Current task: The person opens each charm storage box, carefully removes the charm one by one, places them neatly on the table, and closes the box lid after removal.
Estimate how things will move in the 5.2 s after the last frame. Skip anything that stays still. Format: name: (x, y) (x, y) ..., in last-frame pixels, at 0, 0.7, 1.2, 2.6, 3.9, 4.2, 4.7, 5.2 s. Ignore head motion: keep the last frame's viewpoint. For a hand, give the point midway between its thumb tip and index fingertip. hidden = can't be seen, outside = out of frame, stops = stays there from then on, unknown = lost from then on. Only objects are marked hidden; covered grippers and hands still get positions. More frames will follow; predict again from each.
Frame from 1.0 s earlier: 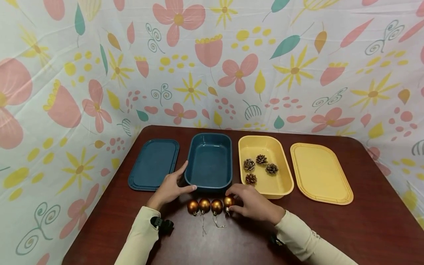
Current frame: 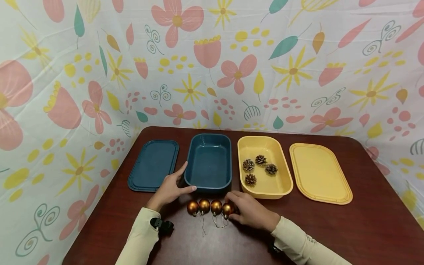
right hand: (234, 211) (232, 211) (233, 212) (235, 209) (277, 169) (280, 171) (284, 174) (285, 174)

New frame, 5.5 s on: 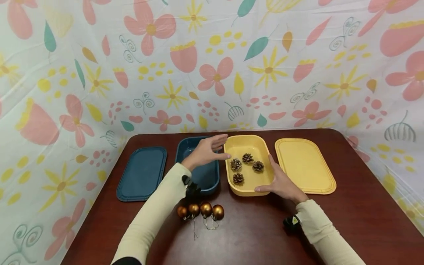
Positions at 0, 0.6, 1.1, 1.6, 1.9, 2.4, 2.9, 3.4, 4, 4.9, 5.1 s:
white-tipped pine cone: (236, 165) (236, 165) (239, 164) (239, 166) (241, 161) (244, 159) (242, 177) (236, 198) (234, 207) stops
left hand: (236, 146) (251, 161) (247, 167) (248, 166) (251, 162) (253, 160) (252, 178) (246, 200) (243, 210) (246, 214) (245, 214)

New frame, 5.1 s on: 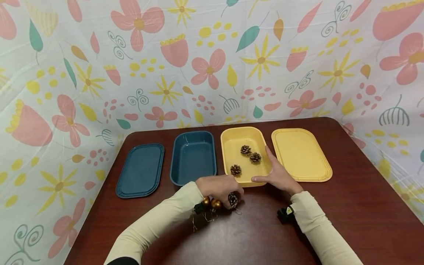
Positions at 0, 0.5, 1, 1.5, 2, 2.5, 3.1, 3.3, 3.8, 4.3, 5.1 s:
brown pine cone: (236, 171) (236, 171) (236, 171) (236, 171) (236, 171) (236, 171) (237, 171) (238, 171) (236, 172) (238, 171) (245, 192)
left hand: (242, 206) (242, 206) (245, 200) (248, 191) (252, 165) (252, 163) (248, 173) (248, 175) (245, 174) (247, 173) (255, 197)

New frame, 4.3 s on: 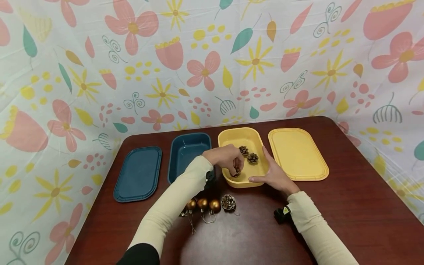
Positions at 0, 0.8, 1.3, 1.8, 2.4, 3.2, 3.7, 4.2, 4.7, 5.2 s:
brown pine cone: (235, 172) (242, 193) (243, 200) (243, 202) stops
left hand: (244, 173) (252, 197) (251, 203) (249, 202) (251, 201) (264, 174) (260, 144) (253, 149) (250, 153) (249, 153)

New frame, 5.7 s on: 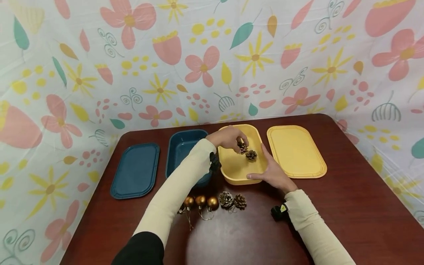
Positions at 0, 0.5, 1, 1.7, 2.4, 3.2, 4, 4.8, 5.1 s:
brown pine cone: (242, 147) (246, 163) (249, 189) (254, 198) (253, 202) stops
left hand: (251, 150) (255, 166) (259, 191) (262, 202) (263, 206) (265, 179) (259, 150) (261, 158) (261, 159)

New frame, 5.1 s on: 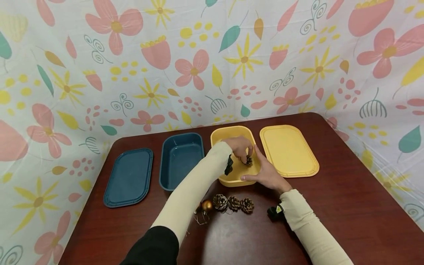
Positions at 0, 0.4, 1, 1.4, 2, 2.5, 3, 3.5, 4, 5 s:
gold-tipped pine cone: (248, 160) (244, 154) (256, 185) (263, 197) (263, 201) (262, 202) stops
left hand: (254, 160) (252, 156) (263, 187) (270, 201) (267, 200) (268, 201) (268, 198) (248, 182) (206, 172) (137, 169)

